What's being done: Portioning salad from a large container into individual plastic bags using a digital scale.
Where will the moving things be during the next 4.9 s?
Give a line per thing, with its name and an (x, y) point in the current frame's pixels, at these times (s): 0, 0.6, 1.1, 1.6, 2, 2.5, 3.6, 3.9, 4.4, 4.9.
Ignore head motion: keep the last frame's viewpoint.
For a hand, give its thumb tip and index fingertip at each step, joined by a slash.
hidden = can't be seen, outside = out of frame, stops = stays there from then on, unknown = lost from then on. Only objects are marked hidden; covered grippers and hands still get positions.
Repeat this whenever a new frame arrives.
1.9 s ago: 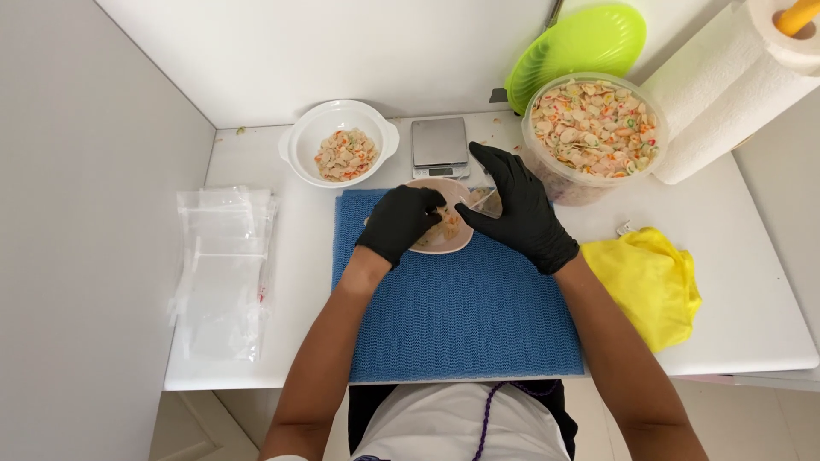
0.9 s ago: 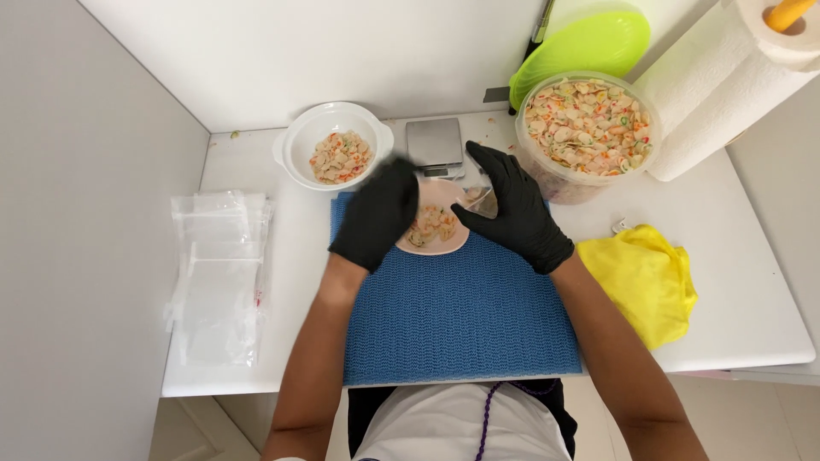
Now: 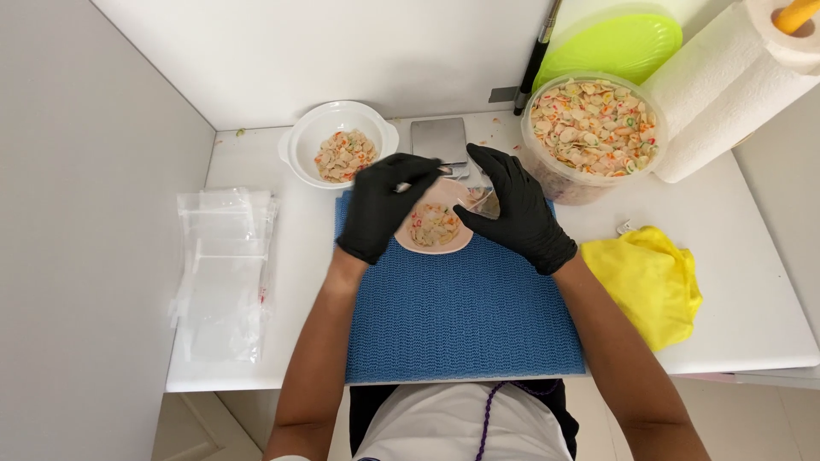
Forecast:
green plastic lid: (605, 58) (605, 58) (605, 58) (605, 58) (605, 58) (605, 58) (570, 63) (561, 59) (563, 50) (563, 50)
left hand: (432, 179)/(437, 164) (440, 229)/(442, 214) (435, 187)/(439, 172) (450, 225)/(446, 201) (434, 210)/(437, 205) (428, 149)/(422, 116) (522, 59)/(520, 46) (516, 51)/(511, 27) (539, 86)/(549, 62) (519, 141)/(521, 139)
right hand: (460, 213)/(472, 147) (460, 211)/(473, 147) (459, 212)/(472, 147) (462, 211)/(474, 146) (460, 212)/(473, 146) (461, 211)/(476, 146) (471, 210)/(487, 149) stops

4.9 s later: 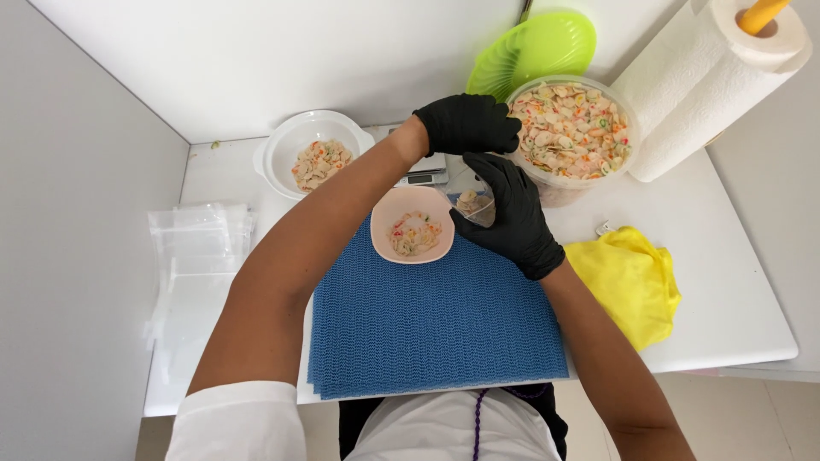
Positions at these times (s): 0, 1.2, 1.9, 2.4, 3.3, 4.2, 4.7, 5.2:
clear zip bag with salad: (475, 202) (473, 201) (475, 188) (463, 198) stops
left hand: (497, 145)/(499, 142) (481, 125)/(485, 94) (425, 237)/(424, 219) (434, 228)/(434, 215) (389, 205)/(396, 199) (428, 184)/(431, 155) (417, 234)/(421, 219) (422, 190)/(421, 174)
right hand: (453, 214)/(469, 156) (452, 214)/(467, 155) (453, 203)/(474, 144) (445, 216)/(455, 156) stops

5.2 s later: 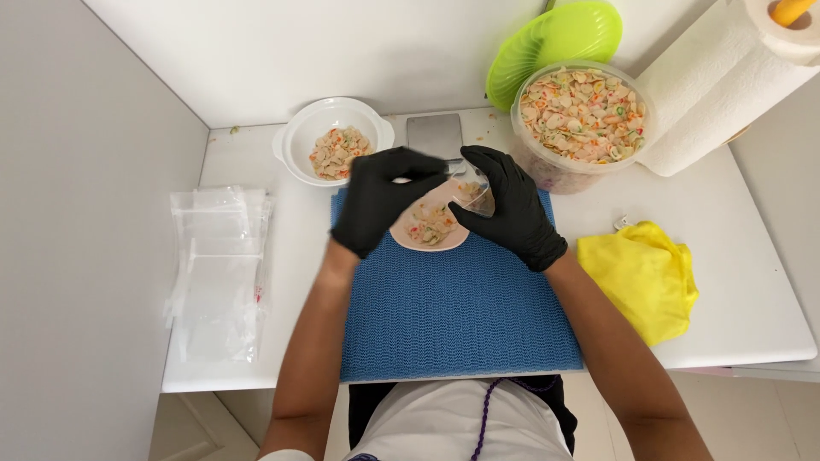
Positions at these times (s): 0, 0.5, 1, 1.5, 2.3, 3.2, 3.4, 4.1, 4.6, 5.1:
left hand: (439, 182)/(438, 166) (439, 220)/(438, 203) (428, 202)/(436, 190) (419, 171)/(421, 152) (423, 193)/(426, 177) (443, 222)/(446, 215) (436, 214)/(442, 208) (425, 195)/(434, 167) (428, 216)/(443, 207) (428, 166)/(430, 140)

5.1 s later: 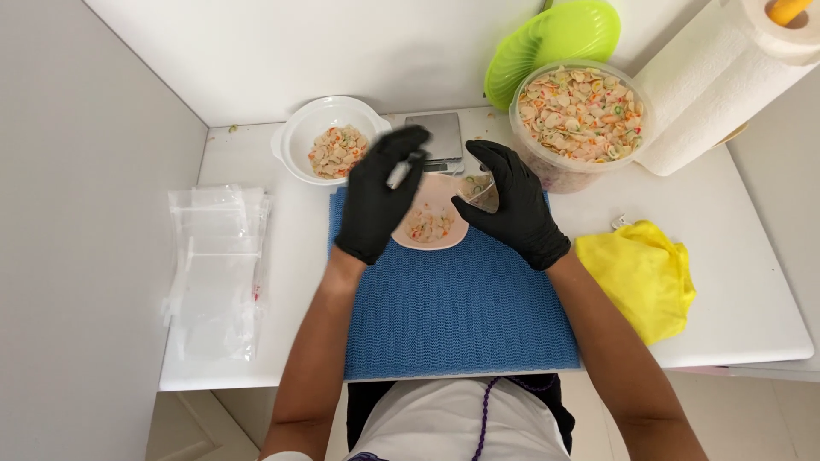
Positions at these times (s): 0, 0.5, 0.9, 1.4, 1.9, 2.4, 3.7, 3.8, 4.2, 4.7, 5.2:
pink bowl: (429, 211) (429, 211) (429, 211) (429, 211) (429, 213) (429, 203) (483, 104) (488, 104) (502, 103) (510, 112) (440, 88)
clear zip bag with salad: (478, 187) (480, 188) (480, 189) (481, 188) (496, 175) (493, 178) (491, 175) (493, 174) (503, 176) (504, 181) (509, 180)
left hand: (426, 165)/(428, 140) (426, 217)/(436, 208) (435, 176)/(430, 157) (417, 171)/(400, 137) (403, 184)/(402, 171) (399, 191)/(388, 183) (431, 110)/(420, 64) (431, 108)/(423, 71) (440, 112)/(437, 83) (452, 141)/(445, 116) (383, 93)/(371, 73)
right hand: (457, 203)/(471, 145) (459, 203)/(472, 145) (458, 204)/(470, 146) (458, 203)/(474, 144) (475, 194)/(504, 133) (467, 197)/(497, 133) (467, 185)/(495, 132) (468, 185)/(498, 130) (475, 181)/(512, 125) (480, 179)/(510, 142) (487, 179)/(521, 125)

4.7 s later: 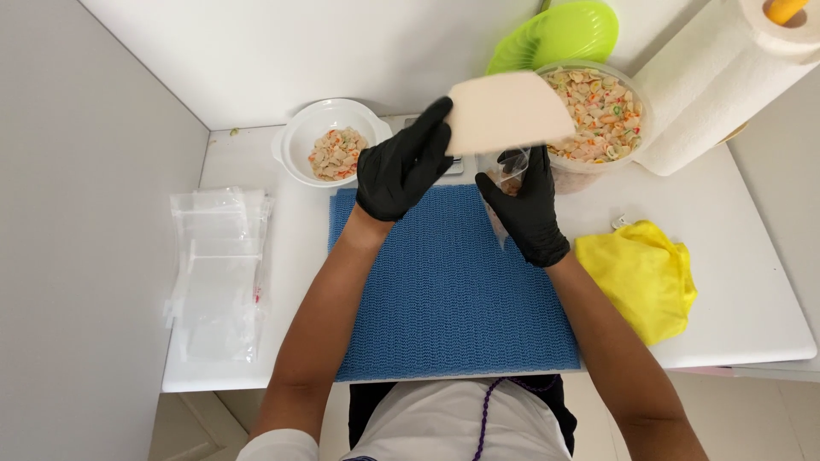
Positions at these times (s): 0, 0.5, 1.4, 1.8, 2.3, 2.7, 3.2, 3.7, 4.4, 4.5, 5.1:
pink bowl: (507, 113) (437, 90) (436, 214) stops
clear zip bag with salad: (504, 182) (509, 180) (535, 148) (472, 100) (445, 130) (439, 124) (437, 130) (438, 131) (447, 140) (444, 141) (480, 109)
left hand: (450, 143)/(443, 118) (381, 96)/(369, 76) (418, 185)/(398, 170) (487, 161)/(466, 93) (449, 118)/(452, 106) (408, 82)/(413, 71) (406, 90)/(408, 79) (412, 89)/(417, 77) (432, 102)/(434, 86) (430, 99)/(434, 86) (482, 158)/(478, 136)
right hand: (479, 180)/(509, 142) (486, 180)/(520, 125) (507, 145)/(576, 84) (449, 95)/(531, 7) (471, 77)/(465, 57) (477, 75)/(474, 66) (477, 80)/(476, 69) (466, 91)/(464, 76) (466, 92)/(465, 74) (464, 99)/(460, 79) (510, 54)/(495, 52)

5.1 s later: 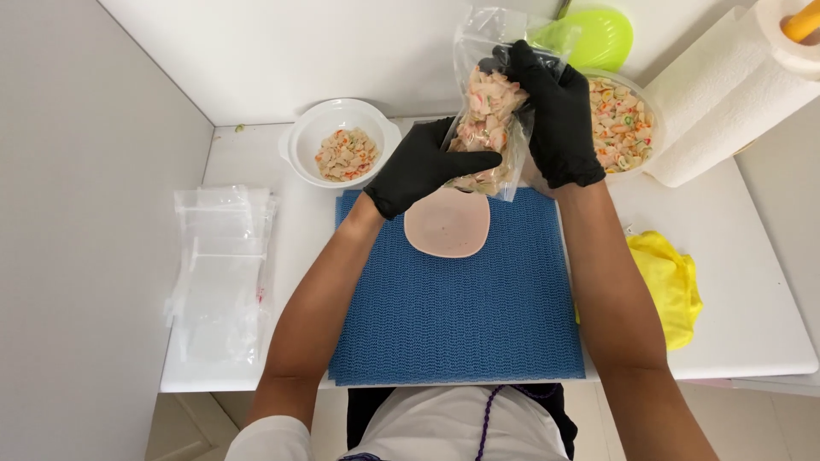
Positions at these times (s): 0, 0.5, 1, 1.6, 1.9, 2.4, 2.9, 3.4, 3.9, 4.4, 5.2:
clear zip bag with salad: (493, 113) (523, 130) (486, 144) (457, 157) (206, 83) (246, 159) (234, 166) (234, 159) stops
white bowl with handles: (340, 143) (340, 143) (340, 143) (340, 143) (340, 143) (340, 143) (340, 143) (360, 135) (355, 138) (356, 138) (363, 139)
small digital scale: (441, 147) (441, 147) (441, 147) (441, 147) (441, 147) (441, 147) (441, 147) (441, 147) (441, 147) (450, 144) (465, 144)
left hand: (493, 163)/(488, 140) (425, 147)/(426, 118) (465, 196)/(463, 147) (452, 206)/(434, 160) (233, 121)/(185, 89) (241, 165)/(210, 137) (266, 142)/(245, 126) (309, 149)/(289, 125) (316, 157)/(286, 130) (314, 157)/(285, 130) (336, 158)/(297, 136)
right hand: (525, 59)/(509, 57) (574, 66)/(551, 54) (538, 110)/(519, 84) (492, 106)/(475, 100) (527, 135)/(507, 127) (514, 160)/(497, 149) (510, 161)/(493, 156) (511, 165)/(493, 160) (439, 147)/(454, 92) (423, 164)/(453, 100) (475, 181)/(487, 158)

